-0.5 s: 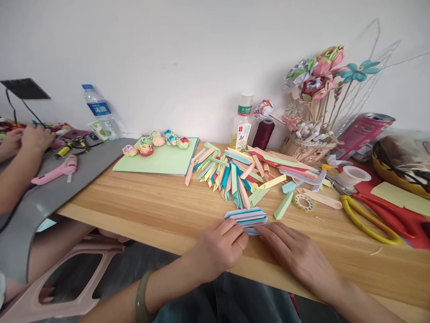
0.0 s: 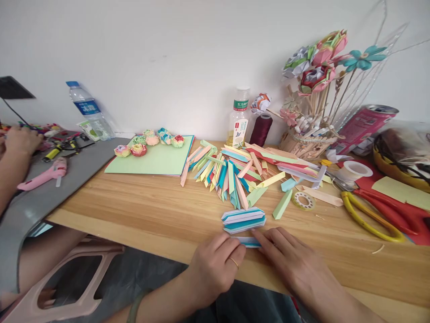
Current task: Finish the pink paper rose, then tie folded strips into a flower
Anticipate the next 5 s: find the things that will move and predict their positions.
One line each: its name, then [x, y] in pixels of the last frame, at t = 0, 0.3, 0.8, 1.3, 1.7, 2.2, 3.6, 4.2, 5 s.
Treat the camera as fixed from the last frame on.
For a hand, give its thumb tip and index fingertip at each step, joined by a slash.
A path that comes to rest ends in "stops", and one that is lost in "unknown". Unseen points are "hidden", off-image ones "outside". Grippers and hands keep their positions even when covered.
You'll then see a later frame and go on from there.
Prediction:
stack of folded blue and lavender paper strips: [246, 242] [245, 245] [247, 240] [247, 242] [244, 245] [247, 246] [243, 230] stops
left hand: [239, 252]/[246, 248] [237, 249]/[243, 247] [238, 250]/[245, 239] [241, 250]/[246, 241] [232, 230]/[235, 228] [234, 229]/[241, 223] [236, 224]/[245, 226] [235, 237]/[246, 223] [239, 236]/[241, 223]
right hand: [270, 250]/[252, 236] [271, 254]/[257, 251] [273, 255]/[251, 238] [273, 258]/[253, 247] [272, 255]/[252, 246] [271, 256]/[255, 247] [261, 238]/[252, 233] [261, 235]/[249, 226] [260, 241]/[246, 231]

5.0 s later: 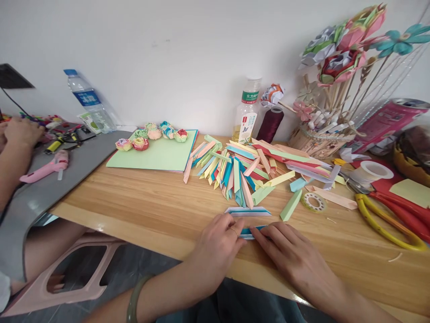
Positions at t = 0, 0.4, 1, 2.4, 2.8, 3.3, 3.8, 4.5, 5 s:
stack of folded blue and lavender paper strips: [249, 233] [248, 239] [249, 238] [249, 240] [246, 248] [243, 250] [245, 239] [245, 236] [248, 235]
left hand: [244, 238]/[247, 224] [247, 246]/[251, 236] [240, 243]/[247, 233] [251, 255]/[251, 235] [243, 236]/[253, 231] [239, 232]/[246, 231] [241, 232]/[253, 232] [245, 245]/[254, 231] [241, 247]/[248, 232]
right hand: [268, 246]/[252, 233] [272, 253]/[249, 235] [269, 248]/[252, 234] [269, 257]/[253, 240] [271, 257]/[258, 248] [275, 265]/[256, 250] [272, 254]/[254, 242] [259, 232]/[248, 230] [265, 243]/[248, 229]

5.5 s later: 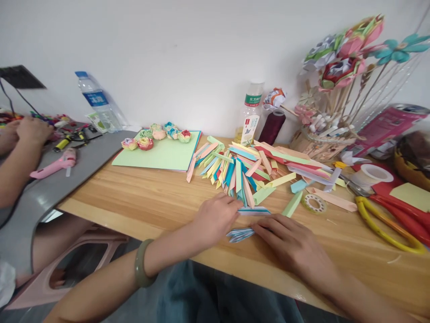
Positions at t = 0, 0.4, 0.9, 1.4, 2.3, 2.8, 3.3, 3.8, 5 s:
stack of folded blue and lavender paper strips: [243, 235] [246, 228] [251, 223] [251, 225] [253, 219] [253, 221] [264, 230] [276, 256] [260, 182]
left hand: [238, 212]/[241, 209] [240, 220]/[248, 223] [247, 232]/[246, 231] [245, 230]/[244, 236] [245, 228]/[250, 214] [245, 229]/[250, 217] [262, 232]/[258, 199] [295, 254]/[303, 259] [271, 175]/[271, 178]
right hand: [266, 235]/[252, 227] [267, 233]/[255, 225] [264, 228]/[257, 226] [259, 229]/[247, 218] [268, 228]/[251, 212] [265, 227]/[251, 216] [266, 238]/[255, 242] [272, 256]/[258, 247] [263, 200]/[259, 154]

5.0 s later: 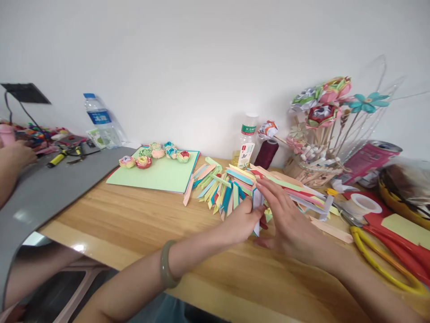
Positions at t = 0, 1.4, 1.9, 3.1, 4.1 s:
stack of folded blue and lavender paper strips: [257, 212] [262, 216] [265, 226] [265, 245] [250, 261]
left hand: [267, 205]/[267, 207] [271, 212]/[268, 226] [276, 217]/[280, 233] [261, 251]/[257, 247] [243, 263]/[249, 250]
right hand: [260, 230]/[255, 185] [267, 204]/[262, 201] [273, 213]/[261, 204] [292, 261]/[268, 239] [269, 278]/[248, 251]

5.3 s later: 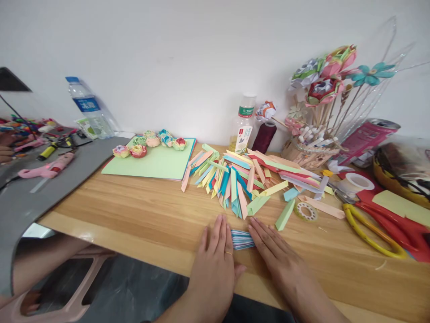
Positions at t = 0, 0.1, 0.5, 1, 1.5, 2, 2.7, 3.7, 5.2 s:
stack of folded blue and lavender paper strips: [242, 240] [241, 240] [251, 239] [249, 239] [259, 239] [254, 241] [267, 223] [272, 212] [269, 209]
yellow-handled scissors: [367, 226] [367, 226] [367, 226] [367, 226] [367, 226] [367, 226] [367, 226] [367, 226] [378, 229]
left hand: [242, 258]/[230, 227] [247, 262]/[231, 226] [247, 242]/[252, 232] [245, 239]/[250, 237] [246, 240]/[249, 244] [250, 242]/[248, 239] [265, 226]/[260, 226] [279, 207]/[283, 219] [283, 209]/[275, 213]
right hand: [266, 249]/[249, 228] [267, 250]/[249, 229] [267, 249]/[248, 228] [267, 250]/[247, 229] [271, 244]/[262, 226] [265, 240]/[258, 244] unknown

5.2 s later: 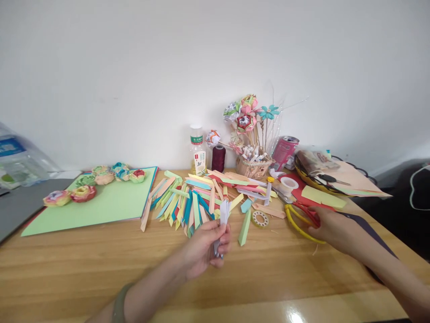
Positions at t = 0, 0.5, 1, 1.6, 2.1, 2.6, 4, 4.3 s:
stack of folded blue and lavender paper strips: [222, 228] [223, 230] [223, 229] [219, 225] [219, 225] [219, 226] [214, 221] [213, 214]
yellow-handled scissors: [299, 220] [306, 222] [314, 225] [311, 227] stops
red-handled scissors: [306, 209] [312, 212] [318, 215] [322, 218] [326, 221] stops
white spool of clear thread: [288, 186] [288, 186] [288, 186] [288, 186] [288, 186] [288, 185] hidden [279, 199]
left hand: [231, 224]/[228, 230] [233, 228]/[229, 233] [232, 227]/[229, 232] [227, 224]/[226, 229] [228, 224]/[226, 229] [228, 223]/[224, 229] [223, 218]/[221, 223] [221, 212]/[218, 219]

